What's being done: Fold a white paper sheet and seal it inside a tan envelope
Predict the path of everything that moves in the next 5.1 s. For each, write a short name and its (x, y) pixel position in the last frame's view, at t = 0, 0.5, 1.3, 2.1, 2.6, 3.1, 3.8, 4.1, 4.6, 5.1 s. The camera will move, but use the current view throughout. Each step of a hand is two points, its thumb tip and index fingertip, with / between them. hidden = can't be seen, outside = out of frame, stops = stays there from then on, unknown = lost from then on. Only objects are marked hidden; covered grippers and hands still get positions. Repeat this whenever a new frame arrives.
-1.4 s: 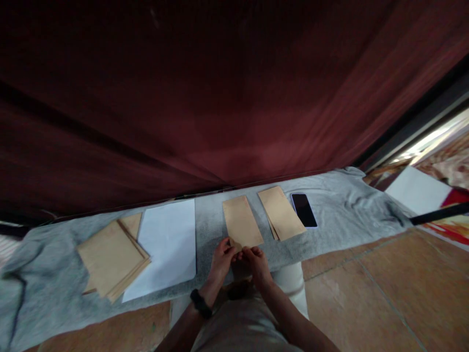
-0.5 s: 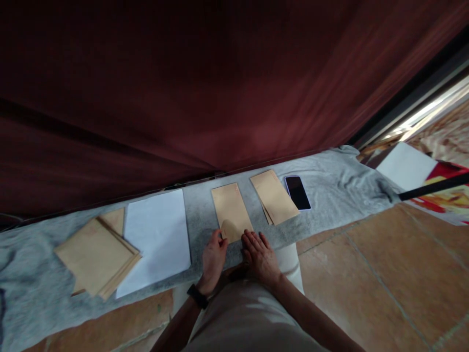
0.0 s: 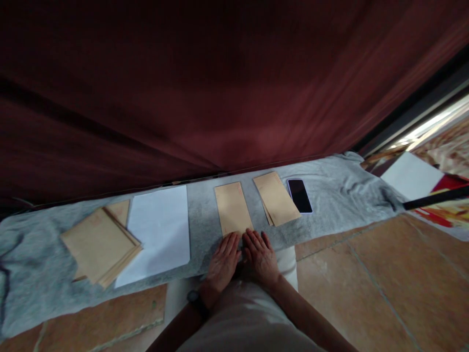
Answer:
tan envelope: (233, 209) (233, 209) (233, 208) (225, 214) (228, 214) (228, 213) (228, 213) (235, 207) (248, 206) (276, 194)
left hand: (237, 252)/(240, 238) (234, 254)/(237, 239) (233, 242)/(238, 235) (235, 239)/(237, 242) (235, 258)/(240, 241) (226, 259)/(226, 242) (222, 239)/(215, 225) (234, 237)/(230, 223) (252, 233)/(251, 229) (279, 217)/(275, 216)
right hand: (248, 249)/(243, 236) (244, 251)/(238, 237) (254, 232)/(252, 230) (242, 237)/(243, 231) (248, 242)/(245, 233) (243, 254)/(237, 240) (245, 250)/(238, 235) (247, 239)/(241, 229) (261, 231)/(258, 233) (300, 219)/(302, 216)

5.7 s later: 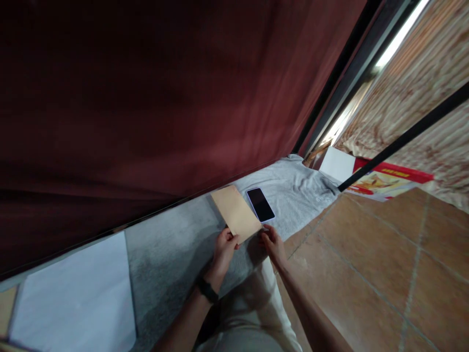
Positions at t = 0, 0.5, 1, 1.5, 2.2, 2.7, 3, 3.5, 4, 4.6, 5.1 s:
white paper sheet: (75, 301) (75, 301) (75, 301) (75, 301) (75, 301) (75, 301) (75, 301) (75, 301) (75, 301) (75, 301) (52, 341)
left hand: (241, 236)/(238, 234) (240, 237)/(230, 224) (236, 236)/(235, 230) (234, 237)/(226, 225) (225, 220)/(222, 216) unknown
right hand: (262, 234)/(262, 227) (262, 234)/(261, 226) (261, 234)/(259, 225) (260, 231)/(259, 226) (251, 212)/(253, 207) (240, 207)/(243, 212) (240, 207)/(243, 212) (265, 239)/(260, 240) (264, 235)/(257, 235) (257, 244)/(253, 244) (206, 278)/(199, 273)

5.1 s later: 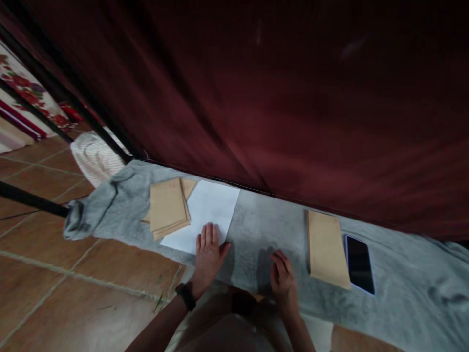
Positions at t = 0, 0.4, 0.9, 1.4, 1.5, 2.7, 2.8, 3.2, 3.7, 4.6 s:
white paper sheet: (207, 217) (202, 216) (203, 219) (258, 244) (260, 243) (265, 236) stops
left hand: (227, 243)/(217, 228) (222, 240)/(217, 233) (220, 238)/(224, 234) (283, 283)/(285, 272) (286, 284)/(285, 272) (261, 265)/(262, 248) (260, 263)/(261, 246) (264, 243)/(267, 230) (270, 225)/(272, 214) (253, 277)/(256, 253)

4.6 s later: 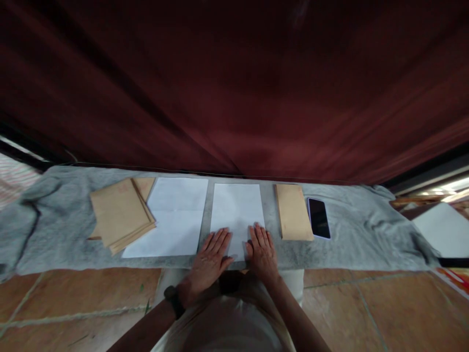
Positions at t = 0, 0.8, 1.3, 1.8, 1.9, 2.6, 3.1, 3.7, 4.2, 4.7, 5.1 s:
white paper sheet: (237, 219) (237, 219) (237, 221) (237, 230) (237, 231) (238, 210) stops
left hand: (232, 258)/(232, 236) (225, 260)/(237, 244) (216, 256)/(230, 248) (211, 256)/(218, 254) (209, 253)/(215, 251) (218, 207)/(211, 216) (218, 205)/(215, 212) (217, 204)/(215, 205) (219, 204)/(217, 204) (218, 204)/(216, 197) (241, 220)/(242, 206)
right hand: (248, 244)/(250, 228) (251, 258)/(246, 243) (261, 257)/(250, 249) (264, 259)/(255, 251) (264, 256)/(256, 250) (263, 215)/(261, 223) (263, 216)/(261, 222) (263, 217)/(261, 220) (259, 216)/(261, 206) (242, 221)/(245, 208) (245, 222)/(245, 209)

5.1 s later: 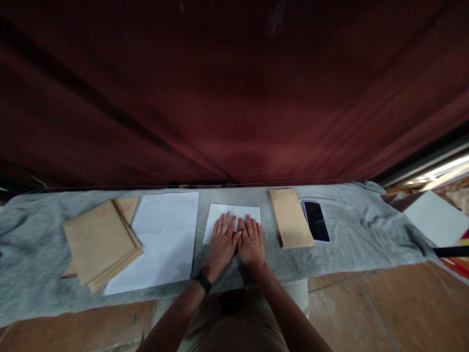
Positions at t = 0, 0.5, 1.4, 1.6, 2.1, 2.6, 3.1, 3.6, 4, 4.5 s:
white paper sheet: (233, 224) (234, 224) (231, 207) (235, 235) stops
left hand: (238, 233)/(237, 218) (232, 234)/(228, 219) (196, 228)/(192, 212) (206, 235)/(208, 219) (250, 242)/(254, 230) (230, 229)/(231, 217) (214, 265)/(229, 251) (221, 269)/(234, 256) (222, 269)/(234, 257) (226, 270)/(234, 258)
right hand: (242, 235)/(241, 220) (255, 229)/(262, 216) (259, 229)/(250, 224) (252, 254)/(241, 252) (246, 270)/(235, 260) (246, 268)/(235, 258) (243, 272)/(232, 260) (244, 264)/(237, 249) (244, 227)/(243, 214) (244, 278)/(236, 261)

